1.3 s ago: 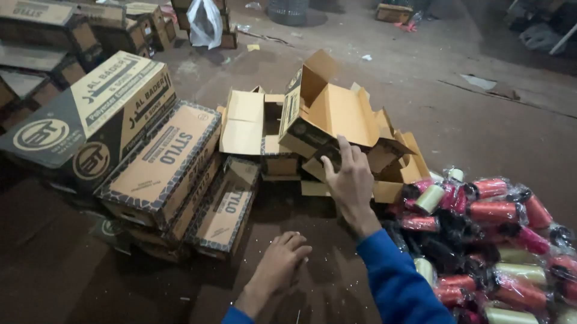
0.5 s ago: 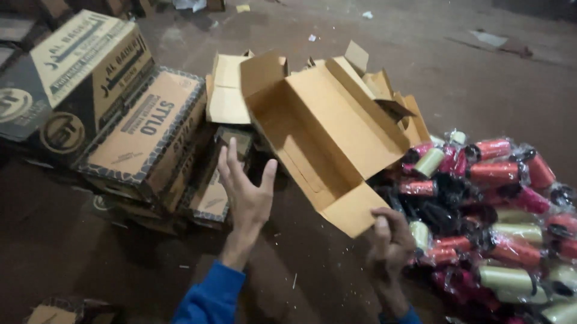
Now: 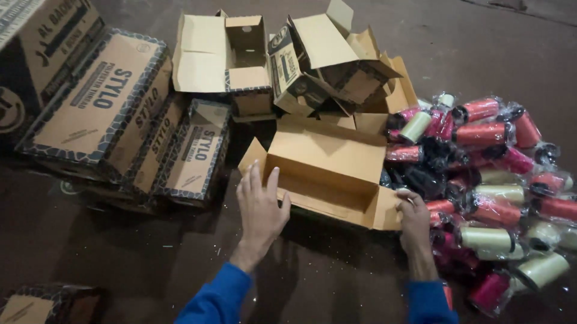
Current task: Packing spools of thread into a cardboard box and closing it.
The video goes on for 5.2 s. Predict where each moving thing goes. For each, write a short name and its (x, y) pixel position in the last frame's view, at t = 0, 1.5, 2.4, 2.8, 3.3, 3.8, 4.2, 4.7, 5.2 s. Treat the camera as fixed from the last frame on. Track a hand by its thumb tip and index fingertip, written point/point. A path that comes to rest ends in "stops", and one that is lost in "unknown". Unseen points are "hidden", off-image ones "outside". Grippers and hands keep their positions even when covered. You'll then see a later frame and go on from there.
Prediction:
open brown cardboard box: (323, 180) (318, 193) (312, 207) (321, 197) (328, 197) (330, 193) stops
cream thread spool: (406, 200) (406, 200) (406, 200) (406, 200) (406, 200) (404, 204) (413, 184) (303, 198) (284, 204)
left hand: (285, 197)/(276, 170) (271, 209)/(273, 181) (259, 200)/(268, 190) (272, 188)/(279, 180) (274, 185)/(282, 179) (280, 183)/(281, 170) (278, 178)/(272, 173) (272, 179)/(273, 181) (270, 178)/(274, 180)
right hand: (399, 206)/(400, 194) (375, 192)/(364, 175) (363, 190)/(357, 182) (369, 180)/(366, 172) (409, 184)/(409, 179) (395, 195)/(417, 188) (411, 179)/(433, 171) (304, 191)/(311, 184) (275, 200)/(286, 197)

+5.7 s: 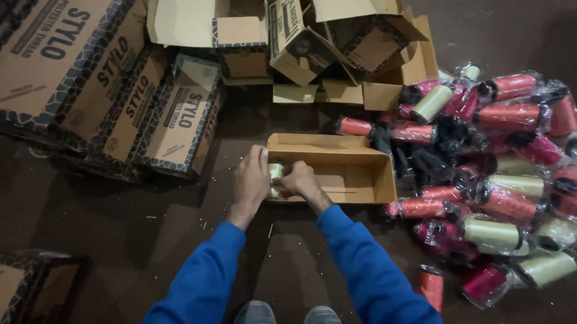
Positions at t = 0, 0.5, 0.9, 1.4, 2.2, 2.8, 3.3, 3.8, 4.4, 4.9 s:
cream thread spool: (276, 178) (277, 173) (283, 175) (295, 179) (309, 184) hidden hidden hidden hidden hidden
cream thread spool: (492, 234) (492, 234) (492, 234) (492, 234) (492, 234) (497, 237) (485, 212) (490, 212) (497, 200) (500, 198)
cream thread spool: (545, 267) (545, 267) (545, 267) (545, 267) (545, 267) (545, 267) (501, 241) (488, 220) (500, 216) (505, 213)
cream thread spool: hidden hidden hidden hidden hidden hidden (569, 236) (569, 236) (571, 239) (532, 243)
left hand: (265, 153)/(268, 153) (272, 174)/(260, 148) (277, 177)/(263, 145) (276, 169)/(276, 145) (419, 221)/(437, 204) (468, 251)/(505, 218) (478, 231)/(477, 198) (490, 205)/(492, 210) (508, 186)/(500, 202) (512, 183)/(496, 199)
right hand: (270, 187)/(278, 181) (282, 183)/(295, 169) (310, 189)/(319, 184) (346, 203)/(355, 205) (452, 236)/(459, 232) (516, 260)/(535, 254) (498, 239)/(493, 254) (492, 232)/(491, 231) (546, 230)/outside (507, 239)/(524, 254)

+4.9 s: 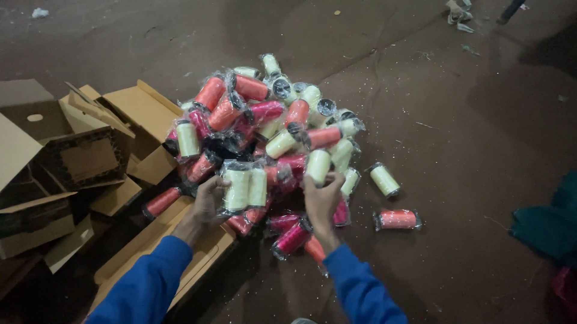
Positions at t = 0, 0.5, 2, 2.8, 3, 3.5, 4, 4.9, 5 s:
cream thread spool: (236, 189) (219, 197) (225, 195) (229, 197) (230, 197) (231, 201) stops
cream thread spool: (258, 187) (236, 194) hidden hidden hidden hidden hidden hidden hidden
cream thread spool: (317, 167) (260, 184) (241, 180) (242, 186) stops
cream thread spool: hidden hidden (290, 133) (290, 133) (290, 133) (290, 133) (290, 131) (259, 148) (246, 167)
left hand: (233, 173)/(244, 186) (216, 189)/(226, 194) (228, 162)/(224, 164) (237, 177)/(225, 169) (238, 178)/(228, 170) (237, 176)/(229, 169) (235, 179)/(226, 169) (239, 180)/(229, 171) (240, 177)/(229, 170)
right hand: (304, 180)/(324, 176) (259, 202)/(273, 174) (249, 175)/(254, 171) (289, 142)/(292, 139) (286, 141)/(291, 142) (262, 171)/(268, 166) (287, 135)/(298, 132) (266, 135)/(268, 128) (255, 158)/(256, 154)

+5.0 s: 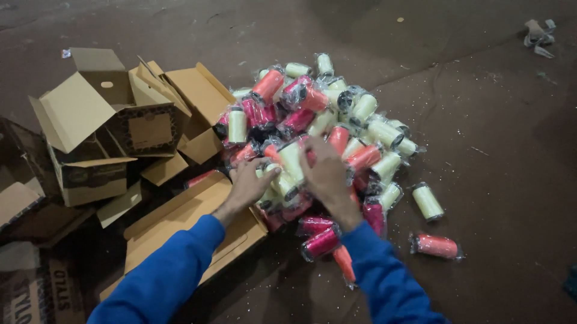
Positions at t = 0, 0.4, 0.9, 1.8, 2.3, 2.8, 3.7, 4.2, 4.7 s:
cream thread spool: (269, 193) (262, 189) (263, 187) (263, 187) (263, 187) (263, 187) (259, 186) stops
cream thread spool: (282, 182) (278, 183) (278, 179) (240, 231) (253, 226) (253, 224) (241, 227) stops
cream thread spool: (293, 162) (291, 168) (287, 164) (251, 186) (261, 181) (259, 182) (224, 234) stops
left hand: (282, 171)/(271, 162) (266, 165)/(258, 157) (263, 262)/(270, 255) (237, 228)/(233, 233) (243, 225)/(241, 227) (246, 224)/(246, 228) (238, 233)/(229, 237) (242, 231)/(233, 239) (230, 224)/(228, 233)
right hand: (301, 154)/(303, 150) (287, 173)/(300, 162) (281, 189)/(282, 189) (258, 197)/(266, 183) (275, 196)/(272, 179) (272, 197)/(271, 180) (253, 206)/(254, 191) stops

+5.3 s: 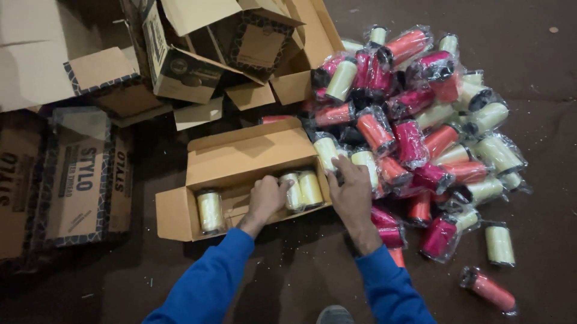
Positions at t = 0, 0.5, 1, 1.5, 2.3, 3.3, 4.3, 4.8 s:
cream thread spool: (327, 153) (330, 155) (267, 183) (265, 199) (272, 197) (264, 200) stops
cream thread spool: (365, 168) (365, 168) (365, 168) (365, 168) (365, 168) (363, 169) (244, 202) (248, 205)
left hand: (291, 184)/(282, 188) (277, 195)/(277, 204) (274, 190)/(266, 187) (272, 207)/(261, 211) (268, 186)/(258, 189) (276, 216)/(264, 200) (262, 195)/(251, 193) (258, 197)/(245, 203)
right hand: (326, 174)/(333, 161) (341, 167)/(340, 162) (272, 216)/(278, 197) (285, 216)/(300, 173) (284, 222)/(298, 169) (333, 182)/(345, 166) (257, 216)/(265, 194) (283, 223)/(278, 166)

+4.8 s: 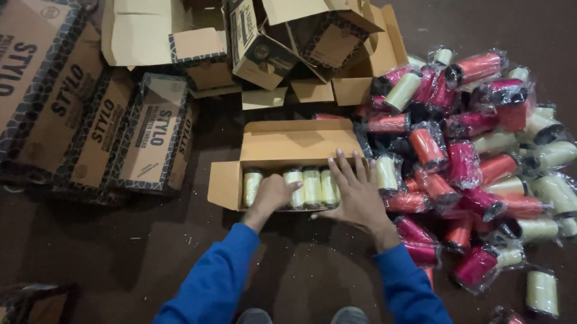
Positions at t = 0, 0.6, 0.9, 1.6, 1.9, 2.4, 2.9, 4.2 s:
cream thread spool: (387, 173) (387, 173) (388, 170) (391, 163) (338, 162) (276, 184) (275, 188) (271, 182)
left hand: (301, 184)/(287, 189) (299, 183)/(286, 186) (300, 186)/(283, 187) (278, 189)/(281, 183) (253, 173)/(258, 167) (264, 186)/(272, 177) (269, 186)/(272, 187) (297, 198)/(297, 187)
right hand: (319, 215)/(327, 160) (317, 216)/(328, 160) (348, 177)/(366, 144) (400, 166)/(404, 168) (352, 167)/(352, 167) (285, 186)/(287, 183) (285, 199)/(277, 189) (305, 196)/(309, 180)

